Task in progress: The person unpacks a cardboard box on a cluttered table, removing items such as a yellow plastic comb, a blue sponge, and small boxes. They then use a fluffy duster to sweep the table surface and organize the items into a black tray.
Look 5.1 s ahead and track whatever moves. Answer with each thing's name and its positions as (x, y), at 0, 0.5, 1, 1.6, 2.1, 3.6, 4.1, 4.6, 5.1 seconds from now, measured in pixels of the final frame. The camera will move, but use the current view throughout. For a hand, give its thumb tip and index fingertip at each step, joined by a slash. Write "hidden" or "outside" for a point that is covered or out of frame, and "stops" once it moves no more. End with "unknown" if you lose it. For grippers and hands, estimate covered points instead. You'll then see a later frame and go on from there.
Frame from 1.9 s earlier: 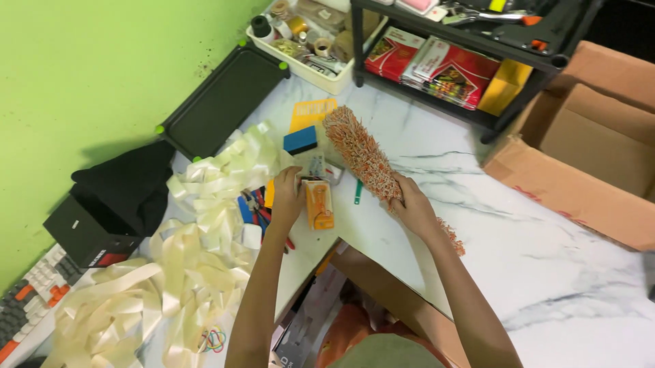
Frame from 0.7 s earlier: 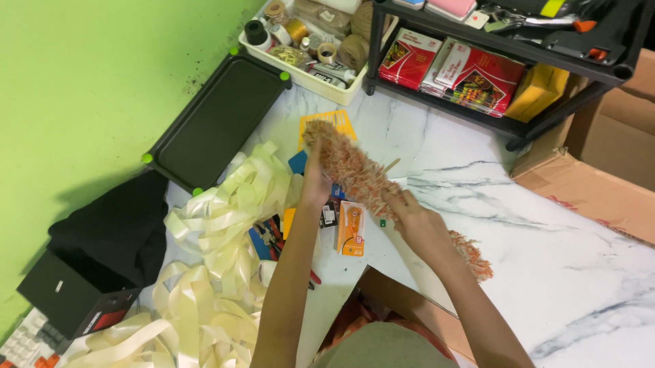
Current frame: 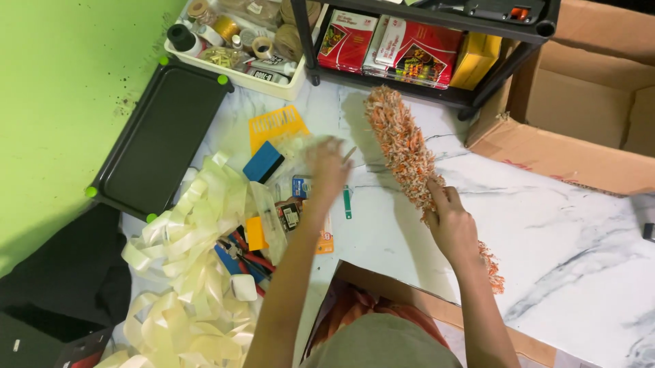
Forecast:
fluffy orange and white duster: (428, 189) (374, 193) (322, 189) (328, 201) (330, 208) (475, 211) stops
stack of clear plastic adhesive hooks: hidden hidden (239, 162) (260, 183) hidden (294, 200) (335, 205) (369, 212) (322, 201)
left hand: (352, 162)/(342, 141) (269, 165)/(265, 152) (235, 165)/(237, 160) (243, 176)/(259, 164) (271, 166)/(300, 157) (289, 199)/(282, 194) (308, 191)/(340, 190) (356, 212)/(374, 208) (326, 208)/(317, 193)
right hand: (428, 212)/(430, 180) (384, 217)/(375, 188) (337, 211)/(328, 189) (348, 226)/(337, 198) (354, 240)/(340, 211) (307, 209)/(302, 187) (336, 184)/(337, 184) (384, 190)/(378, 191) (354, 213)/(353, 211)

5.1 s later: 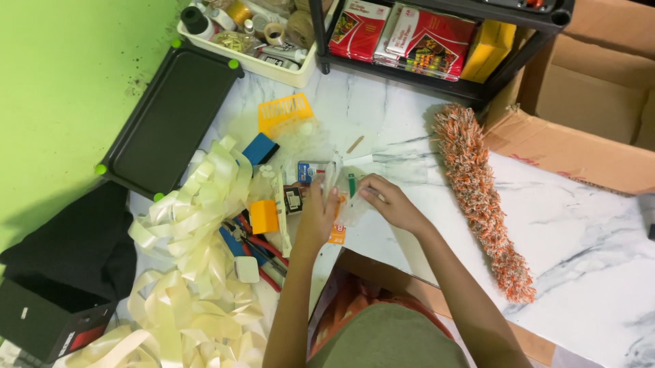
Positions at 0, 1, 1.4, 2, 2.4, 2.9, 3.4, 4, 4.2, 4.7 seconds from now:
stack of clear plastic adhesive hooks: (329, 184) (272, 184) (244, 162) (274, 167) (259, 167) (270, 169) (273, 169) (265, 150) (263, 142) (255, 145)
clear plastic adhesive hook: hidden hidden hidden hidden (301, 132) (294, 121) (296, 130) (287, 120) (281, 128) (299, 115)
left hand: (333, 190)/(323, 177) (272, 174)/(270, 157) (253, 155)/(246, 145) (266, 158)/(282, 149) (249, 162)/(253, 143) (250, 155)/(260, 145) (261, 155)/(270, 149) (285, 148)/(262, 136) (289, 137)/(246, 125) (274, 144)/(239, 128)
right hand: (360, 197)/(359, 195) (287, 146)/(282, 117) (287, 134)/(286, 120) (284, 118)/(276, 112) (307, 147)/(313, 119) (301, 131)/(297, 110) (302, 130)/(301, 120) (300, 116)/(309, 110) (292, 128)/(302, 121) (307, 114)/(317, 110)

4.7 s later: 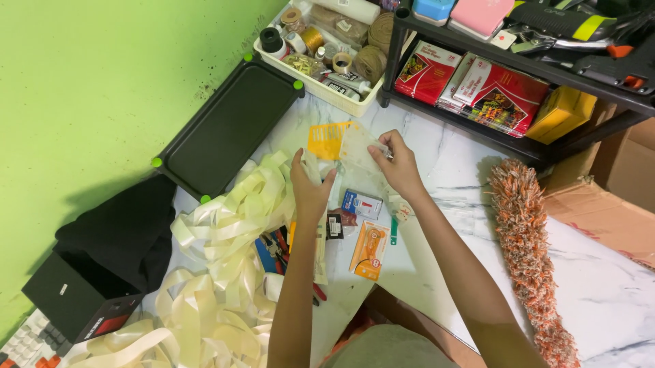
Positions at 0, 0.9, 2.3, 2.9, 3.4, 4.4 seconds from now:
stack of clear plastic adhesive hooks: (311, 169) (326, 190) (328, 188) (304, 191) (310, 194) (408, 226)
left hand: (330, 171)/(299, 149) (298, 171)/(309, 164) (318, 180)/(304, 158) (292, 178)/(284, 162) (287, 175)/(293, 166) (410, 237)/(415, 222)
right hand: (369, 149)/(380, 145) (363, 186)/(359, 156) (339, 170)/(338, 166) (349, 204)/(349, 171) (351, 191)/(353, 168) (414, 274)/(415, 202)

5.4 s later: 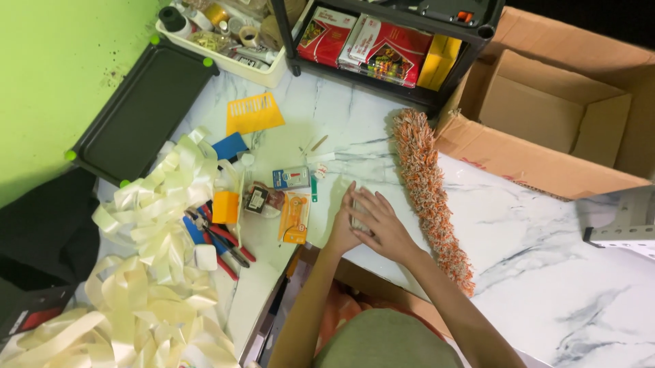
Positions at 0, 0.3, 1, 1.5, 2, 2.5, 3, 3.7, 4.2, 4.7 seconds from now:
stack of clear plastic adhesive hooks: (359, 212) (368, 219) (352, 211) (338, 213) (357, 212) (360, 217) (351, 219) (342, 217) (345, 217) (333, 207)
left hand: (379, 226)/(357, 183) (382, 235)/(368, 190) (371, 228)/(343, 189) (360, 220)/(332, 193) (373, 224)/(346, 189) (373, 232)/(353, 198) (367, 232)/(351, 199) (358, 229)/(339, 198) (358, 221)/(341, 198) (351, 225)/(333, 189)
right hand: (354, 232)/(345, 209) (358, 229)/(356, 210) (371, 175)/(370, 153) (359, 189)/(363, 178) (375, 214)/(365, 210) (357, 242)/(357, 190) (340, 245)/(346, 195) (334, 239)/(327, 218) (336, 221)/(327, 209) (322, 232)/(319, 190)

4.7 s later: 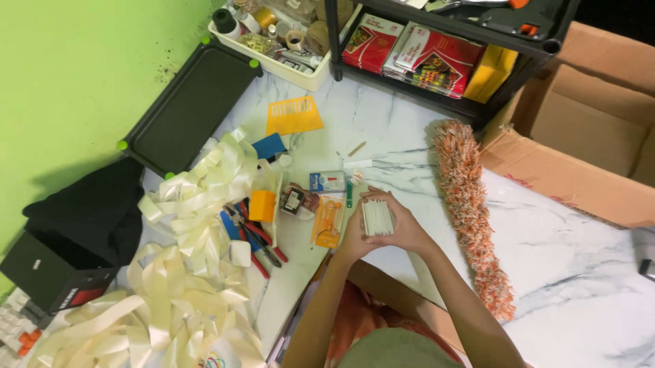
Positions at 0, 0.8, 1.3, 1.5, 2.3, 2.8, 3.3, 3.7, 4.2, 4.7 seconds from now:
stack of clear plastic adhesive hooks: (377, 218) (320, 180) (299, 173) (287, 170) (225, 162) (156, 130) (148, 121) (154, 122) (161, 127) (156, 127)
left hand: (393, 237)/(377, 200) (329, 202)/(320, 167) (314, 207)/(306, 162) (308, 202)/(295, 160) (238, 167)/(246, 158) (168, 131)/(180, 128) (150, 113)/(155, 115) (163, 130)/(172, 137) (159, 129)/(148, 134) (158, 131)/(136, 136)
right hand: (365, 242)/(365, 200) (320, 187)/(325, 165) (285, 192)/(295, 165) (274, 183)/(287, 159) (229, 184)/(182, 123) (169, 155)/(122, 95) (161, 131)/(151, 106) (166, 123)/(146, 108) (164, 124)/(167, 120) (158, 119)/(171, 126)

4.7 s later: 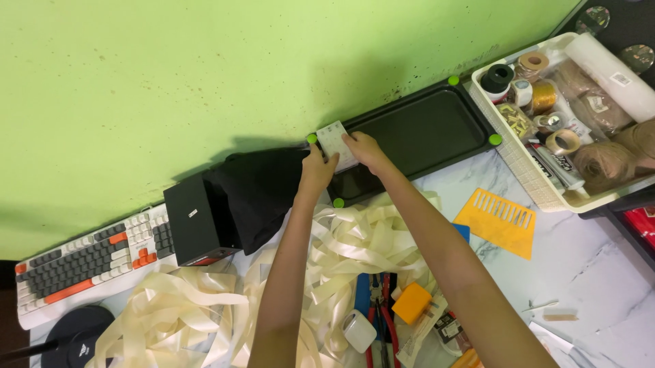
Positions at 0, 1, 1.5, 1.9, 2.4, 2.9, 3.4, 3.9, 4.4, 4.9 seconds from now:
stack of clear plastic adhesive hooks: (337, 144) (348, 148) (355, 148) (349, 146) (334, 143) (344, 147) (342, 140) stops
left hand: (338, 156)/(315, 145) (352, 177)/(328, 135) (352, 179)/(338, 131) (354, 174)/(328, 133) (355, 177)/(314, 130) (341, 161)/(333, 129) (339, 154)/(325, 127) (340, 152)/(322, 120) (337, 150)/(329, 121) (339, 149)/(326, 124)
right hand: (343, 136)/(348, 145) (341, 137)/(364, 117) (365, 134)/(364, 134) (339, 143)/(360, 118) (337, 161)/(342, 115) (355, 162)/(348, 125) (355, 152)/(351, 118) (355, 146)/(355, 108) (349, 152)/(343, 115) (352, 145)/(344, 116)

